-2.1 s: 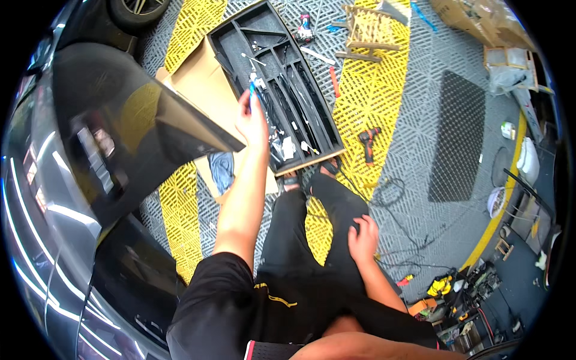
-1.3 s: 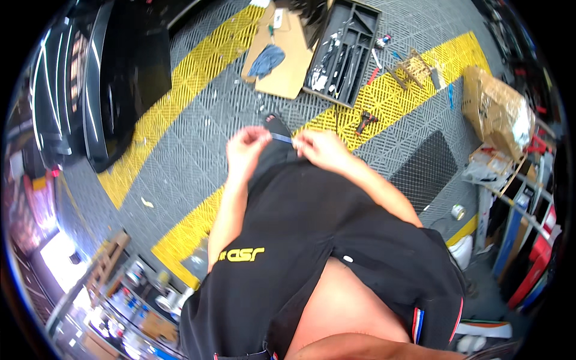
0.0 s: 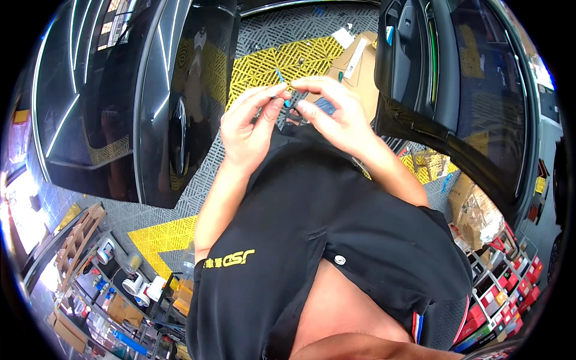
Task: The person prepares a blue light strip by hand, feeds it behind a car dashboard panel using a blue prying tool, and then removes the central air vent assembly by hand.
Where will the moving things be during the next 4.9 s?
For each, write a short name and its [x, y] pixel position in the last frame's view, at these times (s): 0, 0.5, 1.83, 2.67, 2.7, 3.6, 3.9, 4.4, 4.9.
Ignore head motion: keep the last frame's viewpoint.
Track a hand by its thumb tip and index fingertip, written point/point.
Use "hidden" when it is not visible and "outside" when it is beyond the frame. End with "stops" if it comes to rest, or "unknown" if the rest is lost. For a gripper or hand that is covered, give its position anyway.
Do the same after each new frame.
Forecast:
thin blue light strip: [287, 102] outside hidden hidden hidden hidden hidden hidden hidden
left hand: [279, 102]/[282, 87] outside unknown
right hand: [300, 104]/[296, 83] outside unknown

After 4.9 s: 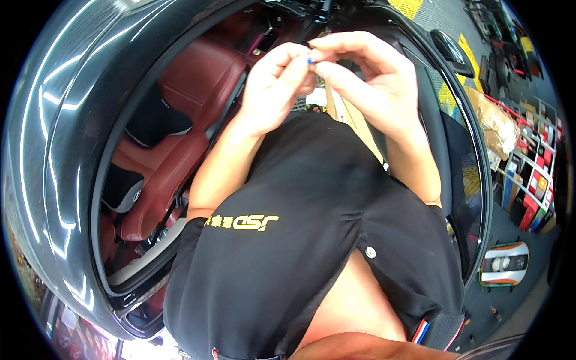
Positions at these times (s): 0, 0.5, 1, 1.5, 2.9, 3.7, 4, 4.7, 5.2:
thin blue light strip: [311, 63] [343, 107] [382, 82] [409, 121] [427, 136] [432, 139] [428, 113] [427, 132] [402, 118]
left hand: [298, 59]/[314, 62] [320, 68]/[335, 67] [373, 76]/[374, 73] [399, 87]/[398, 83] [417, 99]/[422, 108] [421, 114]/[423, 114] [424, 111]/[423, 115] [423, 102]/[425, 97] [404, 82]/[407, 71]
right hand: [323, 69]/[316, 41] [345, 75]/[340, 42] [395, 85]/[392, 51] [427, 99]/[423, 69] [438, 112]/[429, 101] [434, 115]/[427, 109] [434, 114]/[429, 107] [439, 106]/[442, 85] [438, 108]/[444, 92]

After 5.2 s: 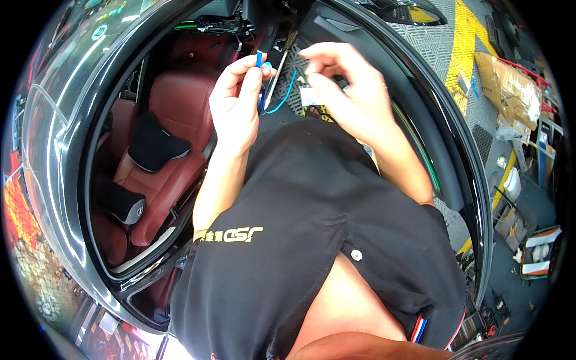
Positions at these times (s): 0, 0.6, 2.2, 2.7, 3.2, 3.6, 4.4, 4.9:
thin blue light strip: [273, 111] [294, 82] [242, 102] [200, 63] [150, 42] [127, 48] [122, 43] [116, 43]
left hand: [254, 72]/[258, 56] [287, 45]/[292, 39] [200, 87]/[209, 84] [167, 81]/[169, 76] [116, 63]/[115, 59] [103, 52]/[99, 48] [98, 52]/[97, 47] [102, 47]/[100, 44]
right hand: [314, 77]/[305, 52] [400, 125]/[403, 99] [211, 88]/[211, 81] [204, 74]/[199, 66] [153, 47]/[148, 42] [129, 51]/[125, 49] [123, 46]/[119, 45] [117, 45]/[113, 44]

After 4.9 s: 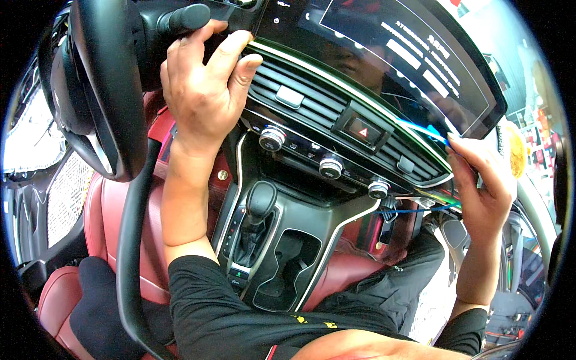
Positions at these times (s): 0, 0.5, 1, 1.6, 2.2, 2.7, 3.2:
thin blue light strip: [437, 137] [298, 76] [265, 64] [360, 114] [426, 167] [421, 231] [418, 246]
left hand: [258, 55]/[245, 34] [260, 66]/[251, 31] [258, 59]/[254, 29] [253, 62]/[248, 32] [240, 58]/[238, 30] [227, 59]/[229, 28] [218, 56]/[221, 25]
right hand: [456, 156]/[453, 139] [319, 85]/[292, 50] [288, 79]/[291, 60] [385, 131]/[353, 78] [428, 167]/[418, 127] [455, 196]/[441, 158] [460, 211]/[456, 175]

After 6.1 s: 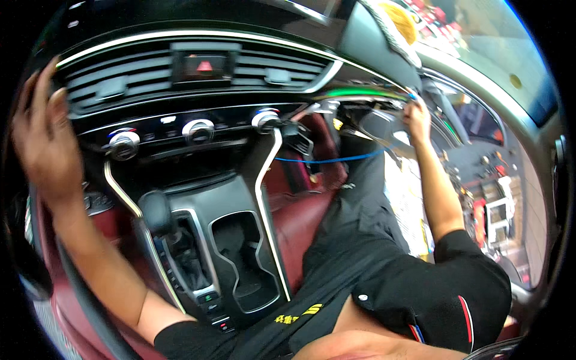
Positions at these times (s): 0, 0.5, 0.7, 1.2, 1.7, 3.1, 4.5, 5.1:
thin blue light strip: [351, 158] [366, 156] [343, 130] [154, 15] [85, 44] [84, 51] [103, 23] [157, 76]
right hand: [412, 101]/[408, 89] [407, 74]/[393, 46] [354, 37]/outside [122, 31]/[91, 24] [132, 45]/[94, 33] [141, 35]/[96, 37] [96, 28]/[83, 18] [102, 35]/[73, 37]

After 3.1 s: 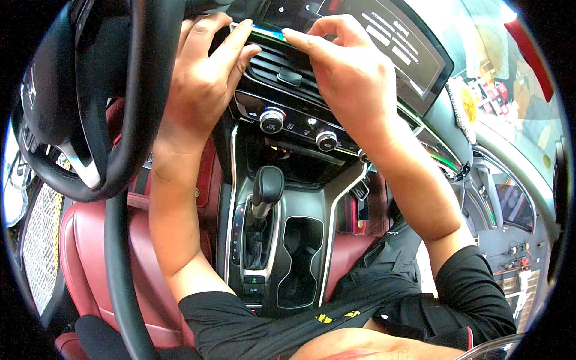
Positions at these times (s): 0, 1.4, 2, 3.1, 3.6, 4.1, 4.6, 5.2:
thin blue light strip: [272, 34] [312, 31] [333, 91] [363, 81] [376, 90] [353, 69] [346, 43] [324, 46]
left hand: [252, 49]/[251, 20] [262, 49]/[268, 26] [250, 46]/[264, 24] [251, 46]/[263, 23] [251, 46]/[260, 25] [218, 39]/[215, 18] [218, 38]/[219, 20] [219, 37]/[223, 23]
right hand: [317, 54]/[289, 33] [312, 33]/[306, 18] [301, 37]/[282, 21] [445, 114]/[448, 111] [454, 135]/[456, 132] [366, 88]/[368, 71] [368, 59]/[360, 43] [346, 57]/[340, 45]

